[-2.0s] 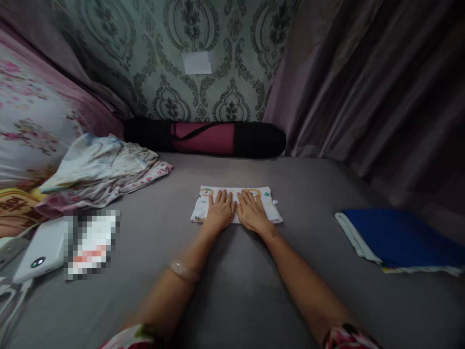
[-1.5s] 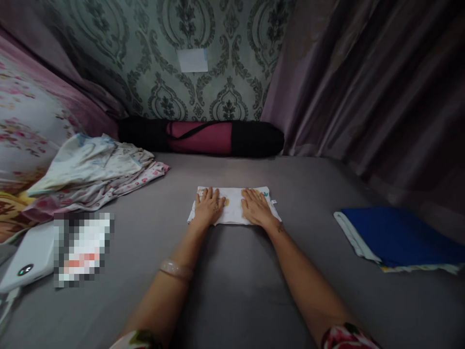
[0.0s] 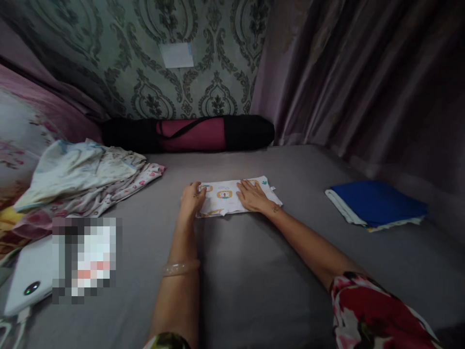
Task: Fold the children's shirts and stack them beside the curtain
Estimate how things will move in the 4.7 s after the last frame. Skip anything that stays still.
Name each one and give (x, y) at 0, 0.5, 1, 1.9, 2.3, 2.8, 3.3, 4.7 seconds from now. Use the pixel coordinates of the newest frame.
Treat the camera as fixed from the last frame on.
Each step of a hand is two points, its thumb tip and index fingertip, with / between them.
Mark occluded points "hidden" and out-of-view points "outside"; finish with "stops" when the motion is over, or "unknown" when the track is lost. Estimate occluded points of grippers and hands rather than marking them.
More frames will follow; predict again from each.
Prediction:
left hand: (204, 188)/(201, 184) (204, 187)/(202, 184) (204, 188)/(201, 183) (188, 189)/(191, 183) (186, 190)/(188, 182) (195, 188)/(197, 181) (206, 187)/(209, 179) (215, 191)/(206, 186)
right hand: (237, 192)/(237, 184) (225, 193)/(226, 184) (216, 195)/(217, 185) (200, 199)/(203, 188) (192, 200)/(196, 189) (209, 194)/(213, 184) (225, 193)/(227, 184) (253, 185)/(258, 178)

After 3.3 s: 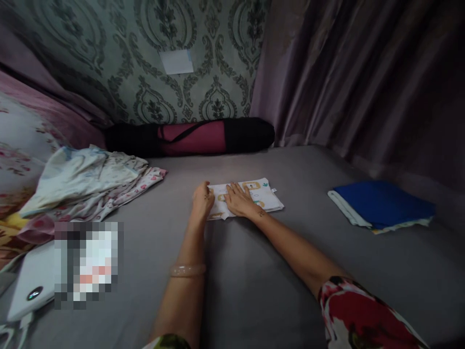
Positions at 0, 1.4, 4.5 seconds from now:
white shirt with orange cartoon print: (240, 198) (236, 199) (390, 192)
left hand: (208, 190)/(210, 182) (217, 193)/(208, 189) (378, 180)/(373, 185)
right hand: (226, 195)/(228, 186) (254, 187)/(259, 180) (428, 186)/(416, 175)

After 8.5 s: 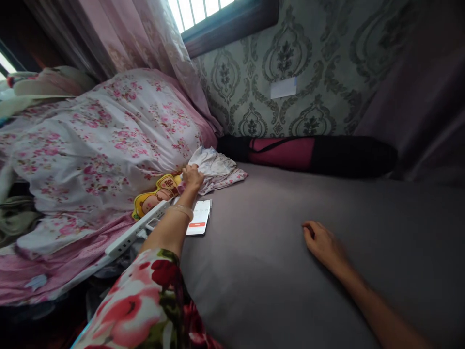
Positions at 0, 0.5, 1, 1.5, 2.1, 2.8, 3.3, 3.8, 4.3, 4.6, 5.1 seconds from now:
white baby shirt with blue trim: (206, 162) (206, 162) (226, 165) (291, 194) (308, 210) (333, 211) (358, 223) (338, 236) (339, 237) (342, 230) (340, 232)
left hand: (201, 173)/(199, 169) (196, 172)/(194, 174) (219, 140)/(223, 140) (289, 163)/(293, 168) (309, 186)/(309, 194) (325, 213)/(330, 192) (339, 206)/(339, 201) (358, 227)/(347, 234) (361, 223)/(361, 229) (337, 212)/(334, 220) (319, 224)/(322, 218)
right hand: (306, 229)/(301, 228) (307, 229)/(302, 229) (307, 230)/(301, 230) (317, 218)/(306, 225) (338, 211)/(336, 213) (443, 204)/(452, 193) outside (435, 231)/(412, 218) (364, 223)/(353, 223) (388, 215)/(379, 216) (387, 218)/(379, 219)

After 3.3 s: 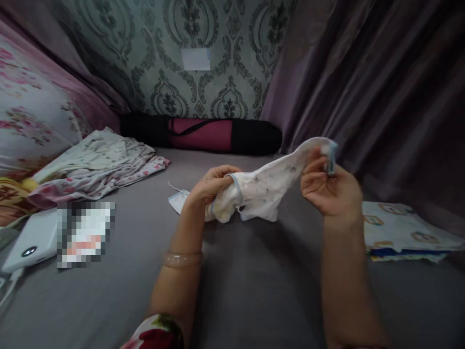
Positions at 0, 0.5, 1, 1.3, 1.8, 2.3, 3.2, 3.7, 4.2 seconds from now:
white baby shirt with blue trim: (251, 191) (242, 205) (242, 205) (245, 199) (245, 201) (244, 201) (239, 187) (238, 183) (239, 183)
left hand: (240, 179)/(241, 175) (256, 193)/(250, 201) (256, 190)/(257, 194) (242, 185)/(241, 192) (229, 198)/(233, 192) (230, 197)/(228, 196) (209, 145)/(205, 146) (202, 136)/(198, 140) (203, 133)/(199, 135)
right hand: (320, 163)/(316, 151) (294, 184)/(286, 178) (259, 189)/(253, 191) (272, 180)/(268, 181) (273, 181)/(270, 183) (272, 183)/(269, 184) (286, 159)/(282, 159) (291, 151)/(287, 152) (292, 151)/(287, 153)

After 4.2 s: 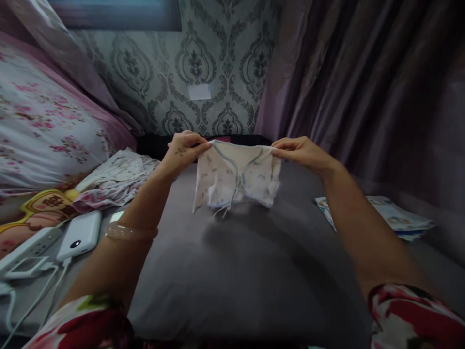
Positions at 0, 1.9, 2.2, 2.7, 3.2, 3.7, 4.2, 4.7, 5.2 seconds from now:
white baby shirt with blue trim: (238, 176) (235, 259) (233, 250) (233, 233) (232, 213) (231, 204) stops
left hand: (212, 144)/(209, 146) (184, 179)/(186, 181) (210, 197)/(206, 204) (214, 193)/(211, 197) (215, 182)/(213, 185) (216, 177)/(213, 179) (237, 190)/(235, 188) (235, 198)/(234, 193) (238, 198)/(233, 193)
right hand: (271, 152)/(271, 155) (289, 177)/(284, 182) (258, 199)/(257, 204) (252, 197)/(254, 200) (248, 185)/(250, 187) (246, 179)/(248, 180) (265, 178)/(266, 186) (273, 184)/(271, 185) (279, 189)/(279, 180)

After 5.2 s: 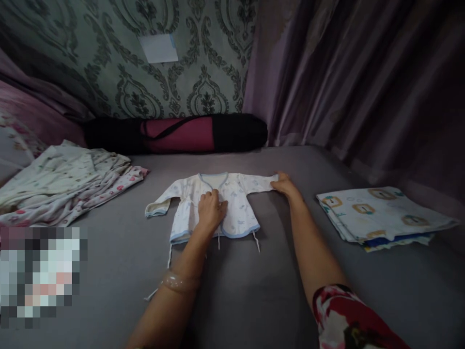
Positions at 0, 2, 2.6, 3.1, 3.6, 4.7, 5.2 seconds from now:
left hand: (224, 202)/(218, 195) (158, 207)/(155, 208) (147, 202)/(156, 197) (145, 196)/(139, 189) (147, 198)/(147, 189) (144, 200)/(141, 186) (144, 202)/(143, 188)
right hand: (274, 183)/(274, 171) (216, 185)/(223, 176) (217, 185)/(222, 177) (198, 178)/(199, 177) (202, 180)/(204, 176) (182, 190)/(186, 180) (181, 191)/(185, 181)

